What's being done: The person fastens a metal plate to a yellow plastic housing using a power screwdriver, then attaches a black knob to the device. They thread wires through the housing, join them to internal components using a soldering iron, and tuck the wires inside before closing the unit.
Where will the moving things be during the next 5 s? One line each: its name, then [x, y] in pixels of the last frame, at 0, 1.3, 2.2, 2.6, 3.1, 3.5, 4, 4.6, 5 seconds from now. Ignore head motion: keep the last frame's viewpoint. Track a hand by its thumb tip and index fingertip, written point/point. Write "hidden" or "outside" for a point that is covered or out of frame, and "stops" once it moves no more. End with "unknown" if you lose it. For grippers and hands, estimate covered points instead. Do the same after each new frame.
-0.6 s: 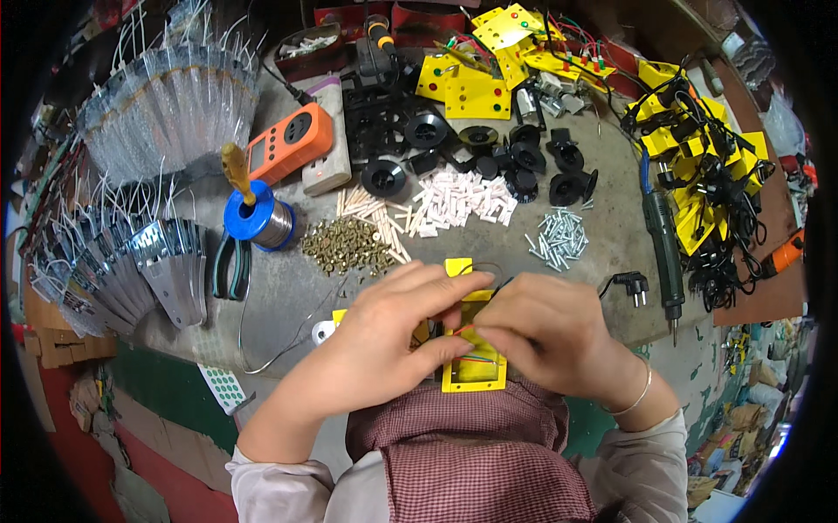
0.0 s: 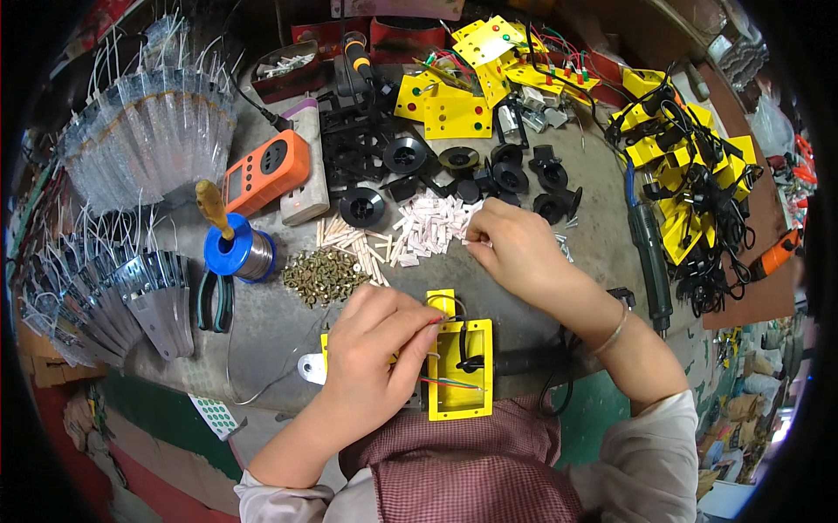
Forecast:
small white insulating sleeve: [466, 242] [471, 323] hidden hidden hidden hidden hidden hidden hidden
small white insulating sleeve: hidden hidden hidden hidden [463, 376] [498, 362] [490, 370] [482, 369] [463, 380]
left hand: [431, 329]/[436, 318] [455, 337]/[455, 326] [443, 342]/[442, 330] [446, 348]/[432, 314] [446, 383]/[457, 359] [438, 380]/[442, 364] [436, 386]/[446, 364] [437, 387]/[446, 363] [445, 391]/[448, 365]
right hand: [475, 248]/[479, 240] [489, 323]/[481, 313] [495, 264]/[499, 258] [478, 233]/[479, 227] [475, 382]/[483, 373] [505, 366]/[508, 356] [494, 372]/[497, 362] [492, 370]/[496, 362] [480, 379]/[478, 374]

